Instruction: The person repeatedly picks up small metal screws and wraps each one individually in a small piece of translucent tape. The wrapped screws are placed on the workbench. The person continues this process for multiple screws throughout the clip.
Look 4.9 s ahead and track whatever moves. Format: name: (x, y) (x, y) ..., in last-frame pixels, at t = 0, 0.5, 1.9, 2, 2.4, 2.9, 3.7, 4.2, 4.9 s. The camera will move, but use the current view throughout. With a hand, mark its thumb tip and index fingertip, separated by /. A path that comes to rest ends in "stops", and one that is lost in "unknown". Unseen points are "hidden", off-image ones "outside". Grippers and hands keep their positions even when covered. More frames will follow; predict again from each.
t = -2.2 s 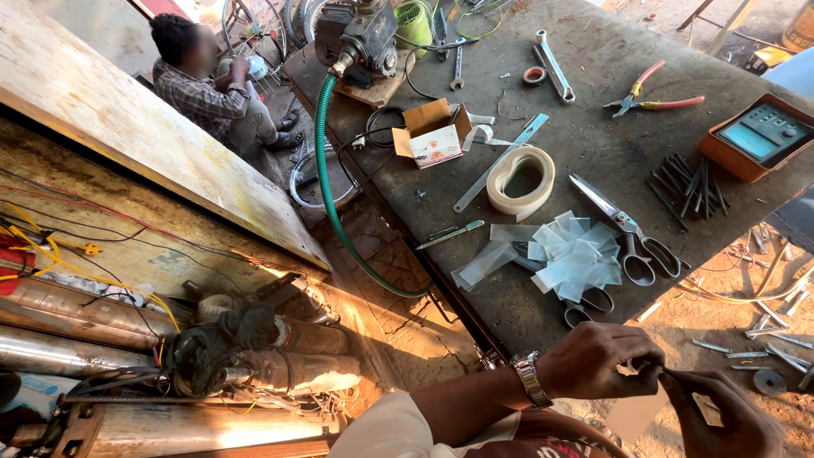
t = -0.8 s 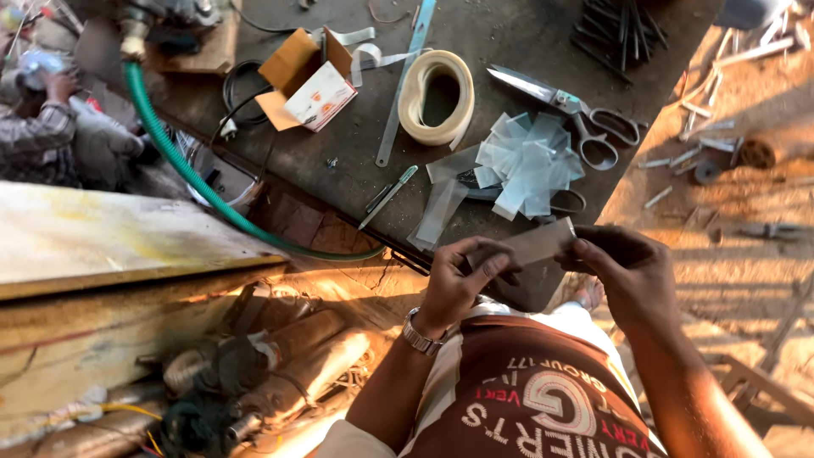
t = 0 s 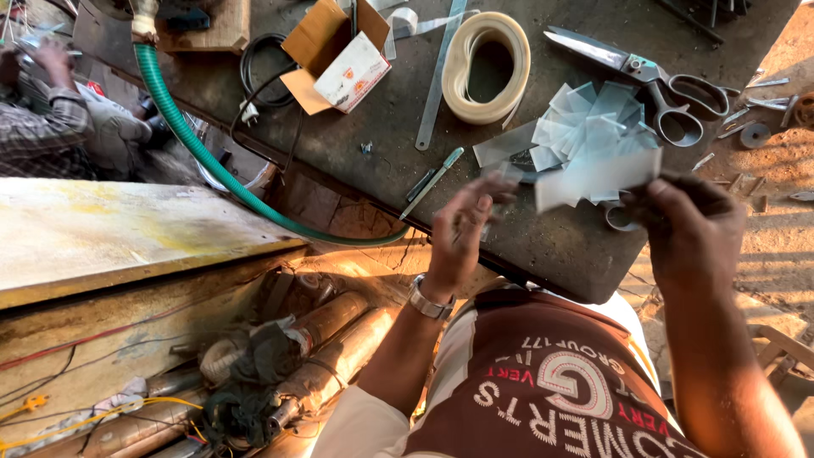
translucent tape strip: (598, 179) (583, 137) stops
translucent tape strip: (495, 191) (501, 185) (646, 298) (675, 306) (726, 311) (708, 317) (684, 317) (700, 320) (714, 331)
left hand: (486, 204)/(499, 181) (502, 185)/(493, 140) (670, 268)/(674, 254) (696, 272)/(697, 256) (725, 270)/(722, 254) (722, 276)/(722, 260) (705, 280)/(698, 271) (723, 285)/(721, 271) (729, 278)/(729, 269)
right hand: (659, 187)/(655, 178) (621, 216)/(612, 199) (684, 277)/(687, 265) (708, 280)/(715, 269) (748, 280)/(760, 271) (730, 280)/(726, 265) (703, 286)/(699, 275) (723, 291)/(715, 270) (737, 278)/(728, 275)

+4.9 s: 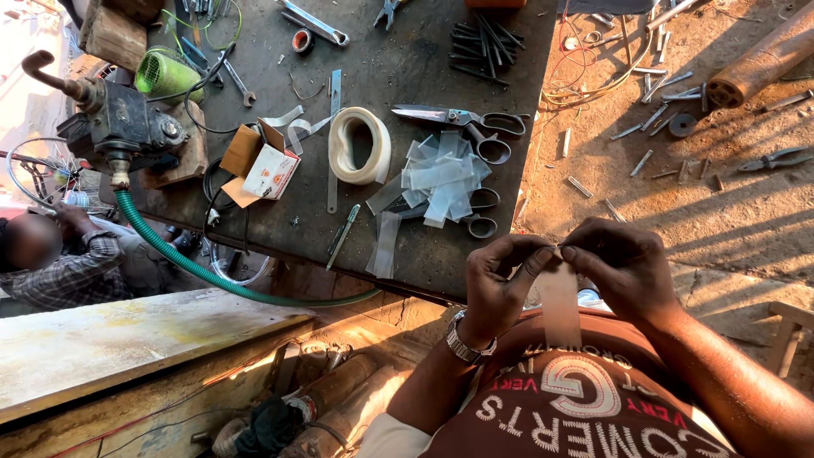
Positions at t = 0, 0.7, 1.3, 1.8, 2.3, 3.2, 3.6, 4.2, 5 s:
translucent tape strip: (560, 302) (557, 299) (553, 300) (562, 302) (552, 293) (553, 282) (552, 280) (559, 274) (565, 289)

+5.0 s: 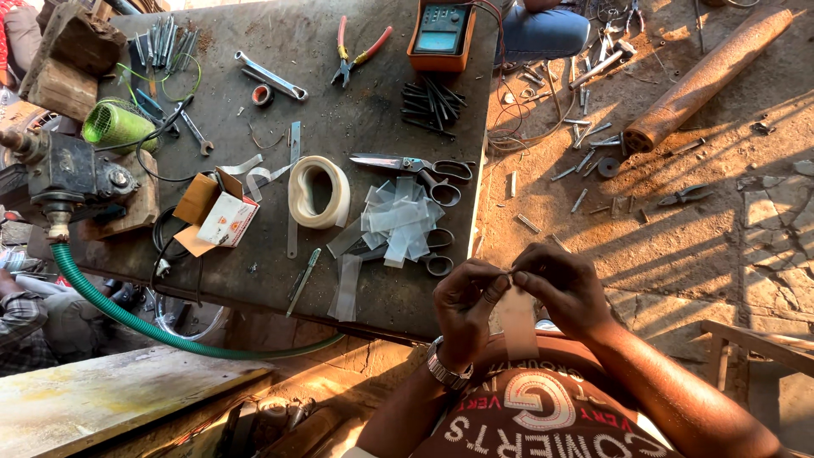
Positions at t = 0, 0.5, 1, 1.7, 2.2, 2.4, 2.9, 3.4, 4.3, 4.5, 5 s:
translucent tape strip: (518, 319) (512, 323) (526, 319) (526, 323) (527, 320) (528, 321) (529, 324) (535, 334) hidden hidden hidden
left hand: (504, 279)/(502, 277) (502, 279)/(504, 274) (511, 286)/(510, 275) (504, 281)/(508, 277) (512, 288)/(511, 275) (513, 287)/(512, 278) (512, 287)/(511, 281) (522, 297)/(516, 287) (520, 293)/(517, 288) (514, 293)/(512, 290) (513, 295)/(511, 290)
right hand: (517, 278)/(515, 278) (522, 287)/(518, 277) (529, 281)/(527, 276) (525, 284)/(518, 275) (529, 288)/(525, 274) (530, 289)/(526, 275) (528, 292)/(523, 278) (533, 292)/(532, 286) (525, 295)/(527, 287) stops

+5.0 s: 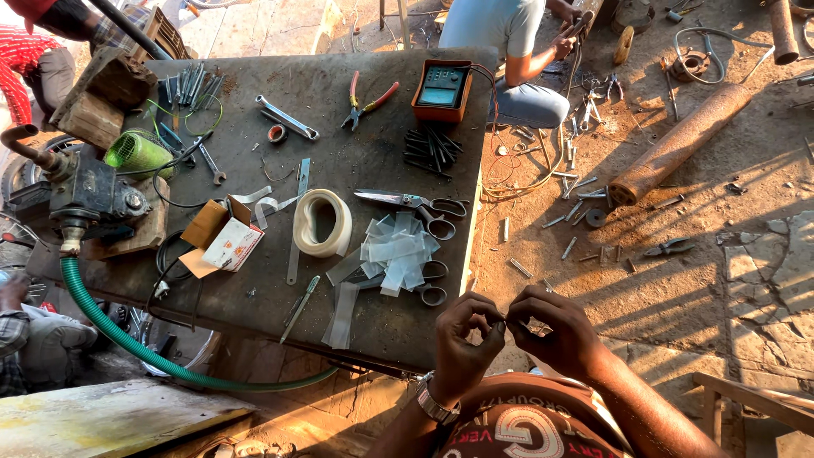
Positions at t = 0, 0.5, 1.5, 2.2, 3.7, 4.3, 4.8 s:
translucent tape strip: hidden hidden (536, 343) hidden (502, 302) (501, 340) (505, 347)
left hand: (503, 325)/(500, 319) (490, 310)/(487, 308) (522, 307)/(523, 299) (528, 317)/(525, 310) (493, 323)/(490, 315) (486, 312)/(486, 306) (495, 319)/(495, 313)
right hand: (511, 329)/(512, 320) (534, 308)/(537, 305) (543, 310)/(538, 296) (540, 315)/(540, 305) (542, 298)/(539, 292) (506, 320)/(502, 285) (506, 327)/(505, 314)

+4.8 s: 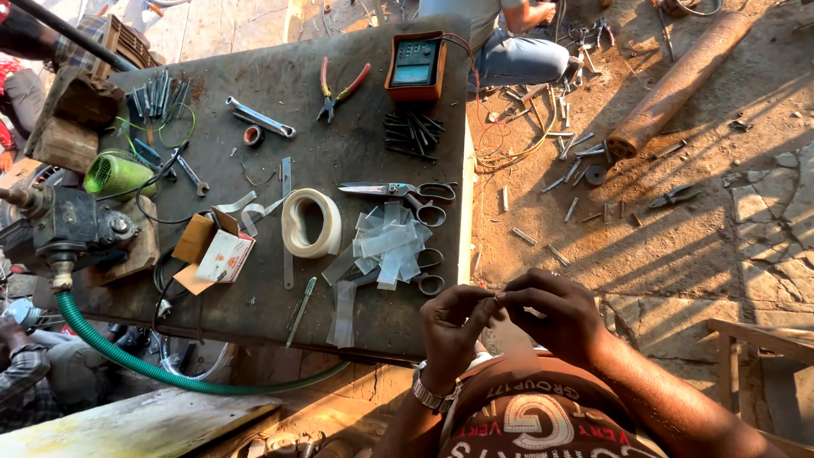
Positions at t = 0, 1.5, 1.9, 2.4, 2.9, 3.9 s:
translucent tape strip: (507, 331) (525, 334) (530, 326) (522, 324) stops
right hand: (507, 310)/(503, 298) (516, 301)/(511, 294) (516, 294)/(513, 290) (516, 287)/(514, 284) (516, 293)/(513, 283) (524, 288)/(523, 281)

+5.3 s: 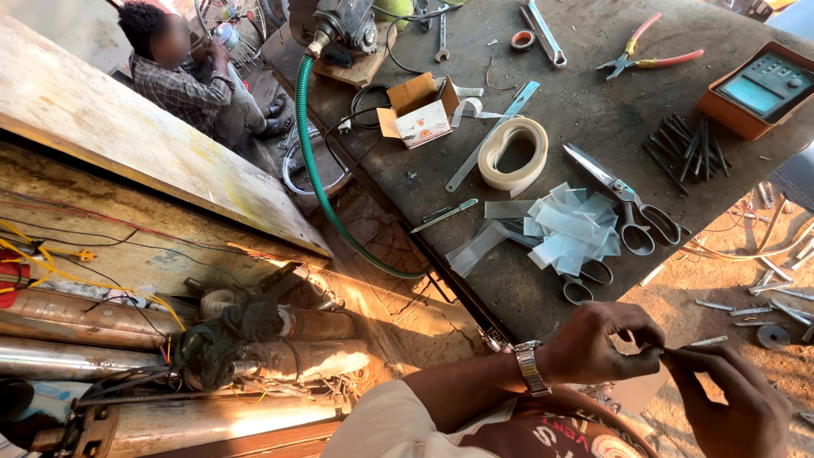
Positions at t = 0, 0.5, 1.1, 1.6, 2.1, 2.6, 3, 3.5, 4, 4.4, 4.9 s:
translucent tape strip: (642, 378) (637, 380) (629, 383) (628, 383) (587, 360) (546, 327) (540, 316) (552, 314) (594, 256) (585, 239) (585, 239)
left hand: (656, 361)/(651, 353) (607, 307)/(606, 304) (642, 356)/(643, 351) (646, 368)/(651, 356) (579, 315)/(580, 306) (530, 297)/(537, 290) (524, 292)/(530, 289) (505, 273)/(516, 277) (466, 252)/(468, 248) (465, 279)/(462, 260) (463, 280)/(461, 259)
right hand: (671, 364)/(677, 355) (710, 368)/(715, 357) (675, 372)/(668, 353) (659, 372)/(662, 365) (598, 357)/(605, 324) (570, 323)/(577, 296) (515, 320)/(540, 280) (530, 313)/(544, 289) (564, 257)/(599, 233) (506, 259)/(527, 239) (500, 246)/(509, 236)

